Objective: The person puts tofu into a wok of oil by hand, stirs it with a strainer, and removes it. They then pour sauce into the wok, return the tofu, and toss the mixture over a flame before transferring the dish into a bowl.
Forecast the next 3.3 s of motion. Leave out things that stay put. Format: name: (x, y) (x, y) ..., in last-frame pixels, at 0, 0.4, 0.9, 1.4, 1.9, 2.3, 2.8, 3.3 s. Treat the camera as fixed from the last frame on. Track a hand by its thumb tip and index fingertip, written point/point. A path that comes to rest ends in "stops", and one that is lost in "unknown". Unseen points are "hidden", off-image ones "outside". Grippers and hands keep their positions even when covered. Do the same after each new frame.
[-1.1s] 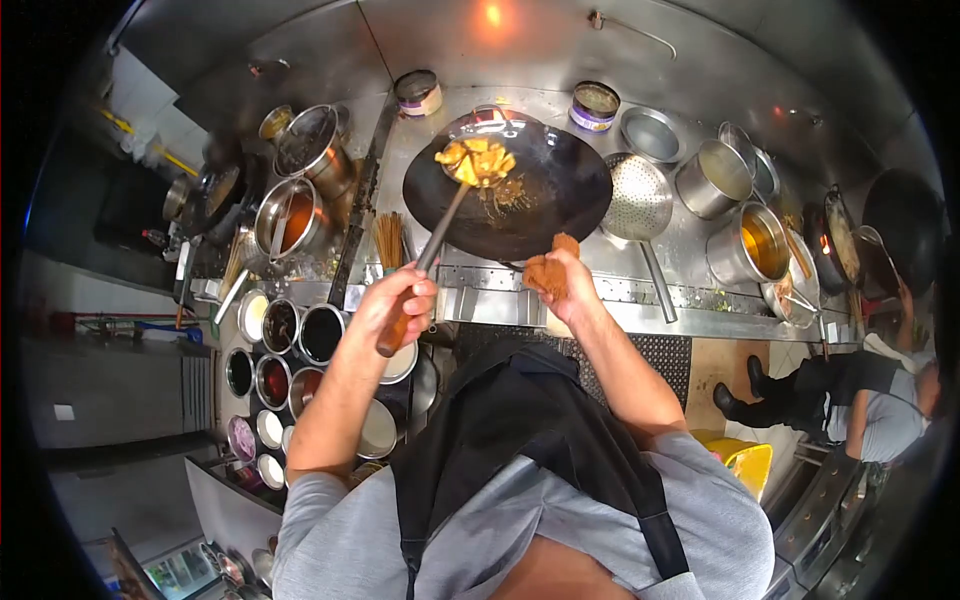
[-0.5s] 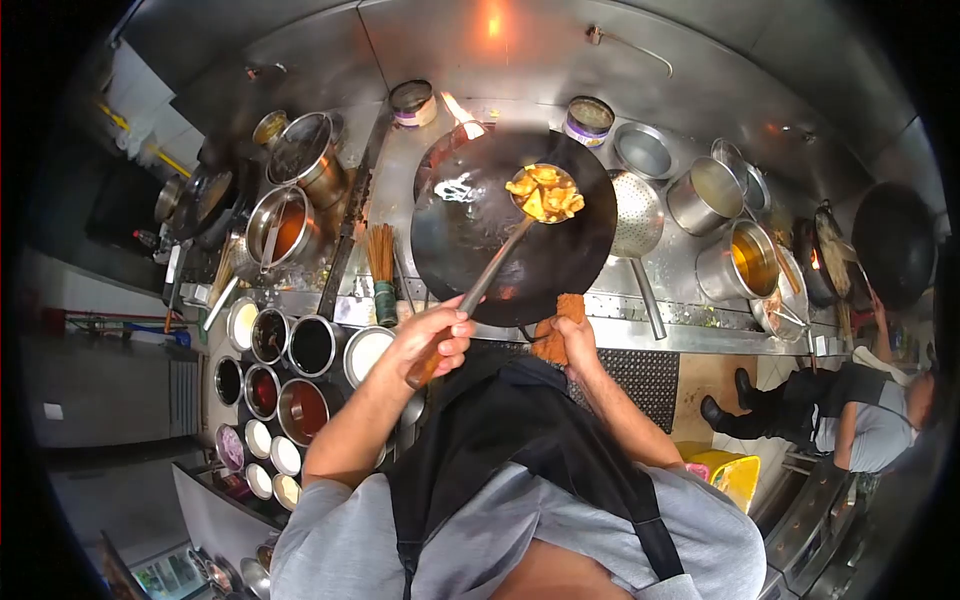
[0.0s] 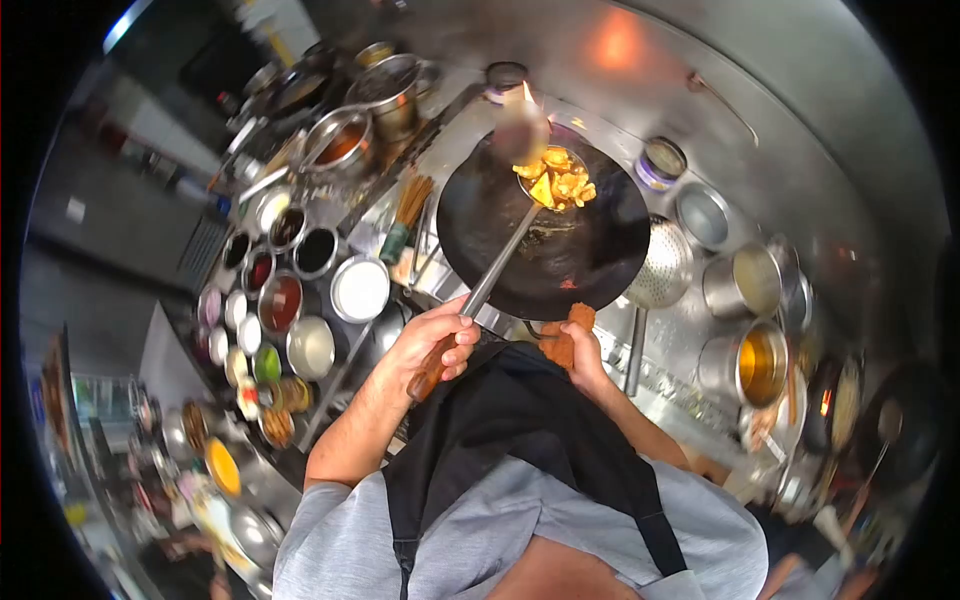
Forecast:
large black wok: (543, 222) (524, 288) (398, 531) outside (395, 580) (415, 571) (428, 549) (484, 374)
metal ladle with wooden handle: (506, 256) (505, 388) outside outside outside outside outside outside
portion of fried tofu in sauce: (557, 178) (487, 229) (304, 487) outside outside outside stops
left hand: (469, 320)/(487, 299) (528, 443)/(520, 403) outside outside outside outside outside outside
right hand: (567, 324)/(559, 321) (620, 358)/(608, 353) (522, 497)/(508, 492) (456, 565)/(446, 558) (486, 545)/(470, 538) (505, 535)/(493, 527) (538, 515)/(524, 504) (600, 392)/(588, 385)

